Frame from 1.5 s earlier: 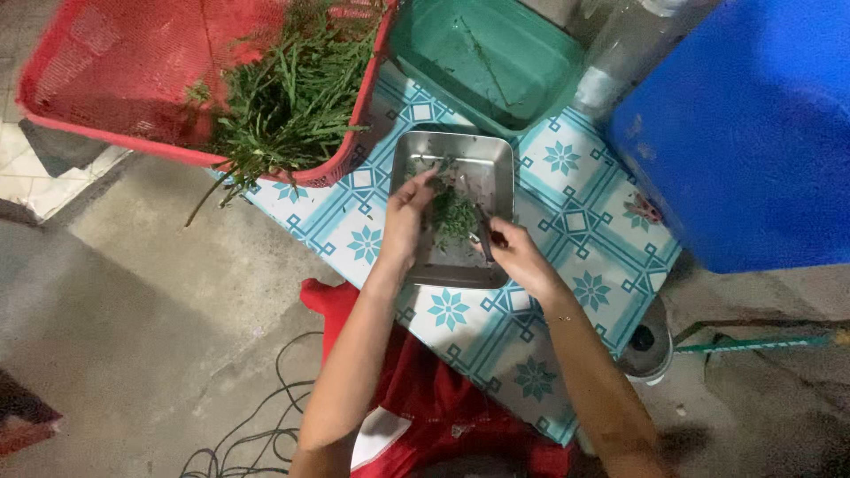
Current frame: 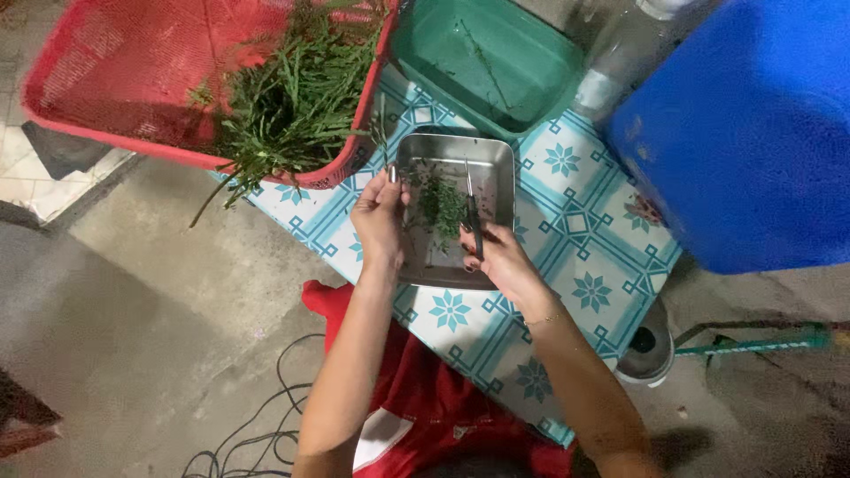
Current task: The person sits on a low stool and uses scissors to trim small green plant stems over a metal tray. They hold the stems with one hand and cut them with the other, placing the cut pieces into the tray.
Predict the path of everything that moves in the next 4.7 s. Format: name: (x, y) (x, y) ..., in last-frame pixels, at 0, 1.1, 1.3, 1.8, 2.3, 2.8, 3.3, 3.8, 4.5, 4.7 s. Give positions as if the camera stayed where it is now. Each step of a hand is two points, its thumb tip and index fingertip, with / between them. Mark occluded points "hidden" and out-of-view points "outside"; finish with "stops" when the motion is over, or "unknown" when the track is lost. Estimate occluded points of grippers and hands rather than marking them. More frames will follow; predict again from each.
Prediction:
black-handled scissors: (473, 212) (470, 217) (473, 218) (472, 218) (471, 218) (468, 219) (463, 228) (459, 222) stops
leafy green sprig: (388, 157) (398, 156) (399, 156) (405, 155) (411, 156) (413, 156) (414, 156) (418, 158) (425, 161) (412, 154)
left hand: (393, 181)/(394, 170) (403, 183)/(403, 171) (405, 182)/(403, 170) (409, 184)/(407, 175) (412, 184)/(412, 174) (414, 184)/(413, 174) (413, 184)/(412, 174) (416, 186)/(414, 175) (422, 184)/(425, 173) (415, 182)/(421, 175)

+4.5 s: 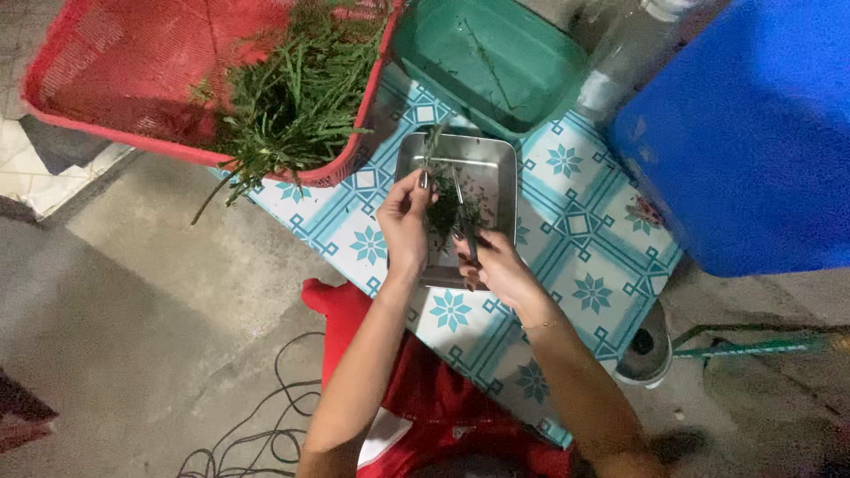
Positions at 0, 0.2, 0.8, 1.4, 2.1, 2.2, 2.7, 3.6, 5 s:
leafy green sprig: (428, 159) (414, 152) (430, 169) (435, 172) (439, 175) (440, 175) (440, 176) (436, 165) (408, 160)
left hand: (424, 183)/(427, 172) (417, 180)/(423, 174) (429, 186)/(438, 185) (431, 189)/(438, 186) (437, 194)/(440, 190) (437, 191)/(443, 190) (436, 194)/(444, 187) (429, 180)/(438, 179) (409, 180)/(416, 175)
right hand: (460, 240)/(460, 246) (465, 239)/(467, 251) (477, 228)/(487, 212) (475, 231)/(484, 231) (478, 232)/(484, 222) (479, 232)/(485, 226) (478, 233)/(487, 220) (482, 239)/(479, 239) (485, 228)/(466, 245)

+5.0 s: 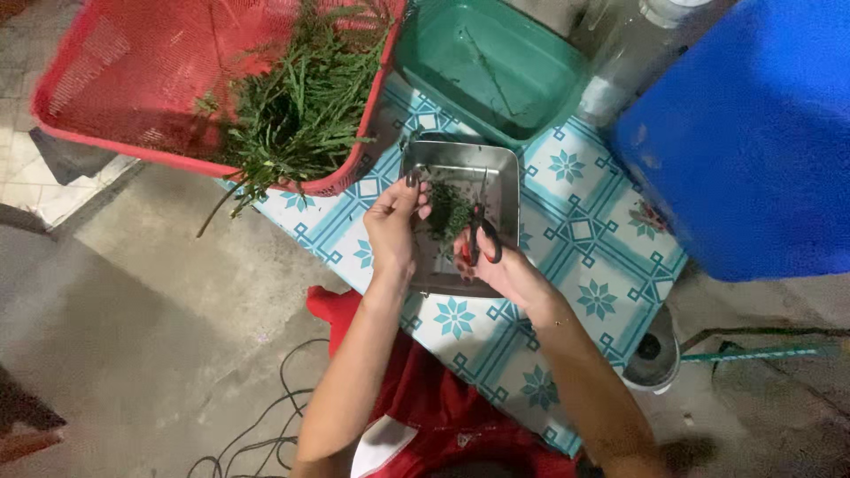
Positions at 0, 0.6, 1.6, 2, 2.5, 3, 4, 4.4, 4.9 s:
leafy green sprig: (409, 165) (402, 165) (405, 167) (411, 165) (418, 165) (424, 165) stops
right hand: (485, 232)/(467, 249) (483, 226)/(483, 239) (477, 229)/(478, 243) (469, 230)/(473, 247) (471, 234)/(470, 247) stops

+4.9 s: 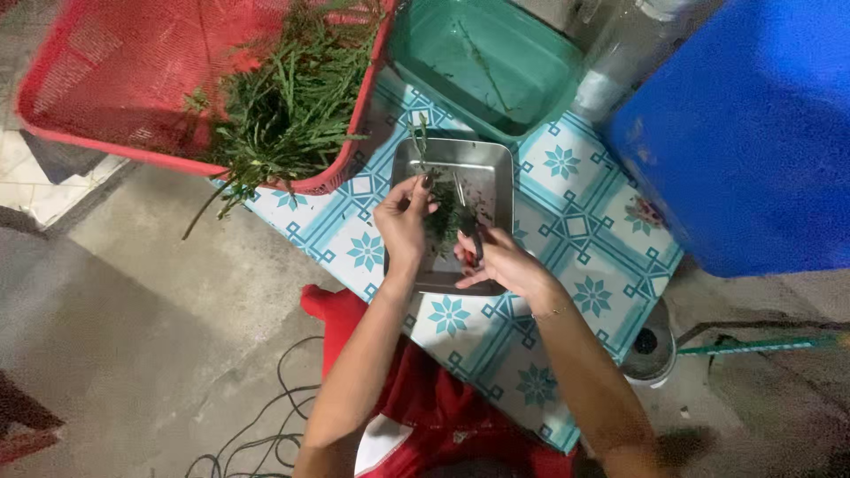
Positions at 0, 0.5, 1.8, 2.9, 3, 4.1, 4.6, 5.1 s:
black-handled scissors: (467, 220) (470, 224) (474, 168) (484, 209) (482, 213) (472, 221) (467, 224) (473, 215)
leafy green sprig: (424, 163) (423, 170) (444, 191) (424, 178) (415, 175) (413, 181) (413, 181) (425, 183)
left hand: (422, 183)/(426, 178) (426, 184)/(436, 173) (439, 196)/(446, 183) (430, 196)/(430, 184) (431, 196)/(432, 184) (432, 197)/(433, 185) (434, 198)/(435, 185) (433, 196)/(438, 190)
right hand: (463, 236)/(464, 247) (464, 238)/(466, 250) (460, 190)/(455, 191) (481, 223)/(469, 222) (477, 228)/(467, 237) (470, 238)/(463, 247) (469, 242)/(462, 246) (483, 237)/(488, 218)

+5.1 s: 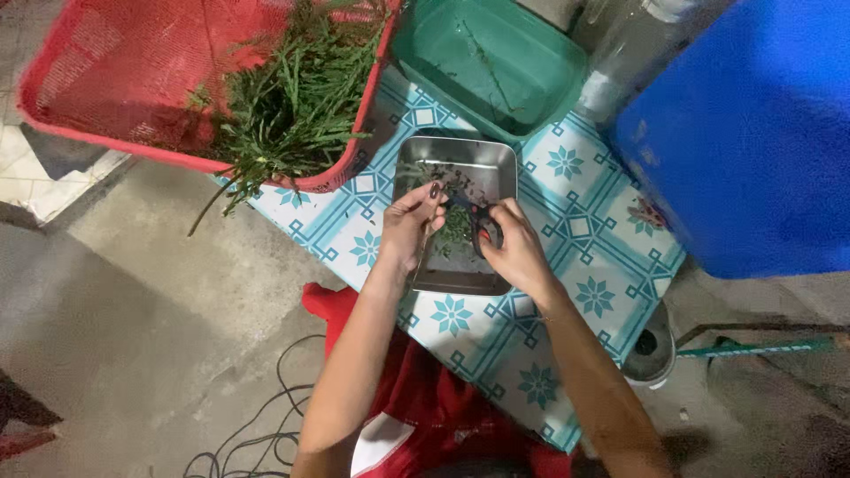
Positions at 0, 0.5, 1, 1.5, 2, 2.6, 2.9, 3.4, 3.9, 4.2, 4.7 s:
black-handled scissors: (474, 214) (465, 223) (462, 226) (463, 224) (462, 230) (467, 231) (478, 240) (492, 225) (498, 205) (484, 182) (488, 167)
leafy green sprig: (426, 181) (421, 178) (421, 180) (421, 179) (423, 177) (426, 178) (429, 175) (445, 193) (450, 199) (453, 197) (457, 196)
right hand: (485, 236)/(489, 217) (468, 248)/(467, 246) (465, 250)/(463, 248) (466, 247)/(465, 247) (461, 254)/(458, 258) (468, 256)/(469, 264) (472, 247)/(476, 264) (484, 240)/(477, 242) (488, 215)/(481, 204) (475, 209)/(469, 204) (484, 193)/(480, 194)

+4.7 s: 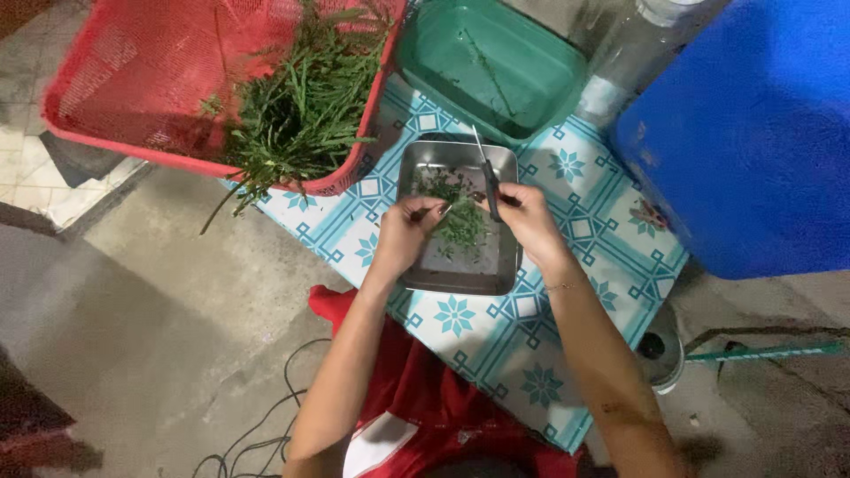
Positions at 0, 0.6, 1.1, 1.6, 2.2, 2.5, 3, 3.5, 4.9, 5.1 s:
black-handled scissors: (489, 175) (485, 224) (486, 208) (483, 218) (479, 216) (482, 219) (489, 223) (481, 216) (477, 224) (475, 225)
left hand: (442, 211)/(442, 206) (419, 205)/(425, 199) (420, 204)/(424, 198) (422, 203)/(425, 204) (423, 204)/(426, 202) (423, 202)/(426, 201) (423, 200)/(424, 199) (420, 204)/(423, 201) (428, 204)/(429, 200) (430, 205)/(431, 200)
right hand: (484, 200)/(480, 201) (482, 246)/(475, 242) (481, 232)/(477, 233) (475, 239)/(475, 246) (474, 239)/(474, 245) (478, 243)/(474, 247) (483, 241)/(474, 229) (482, 238)/(478, 235) (482, 245)/(478, 246) (476, 245)/(475, 248)

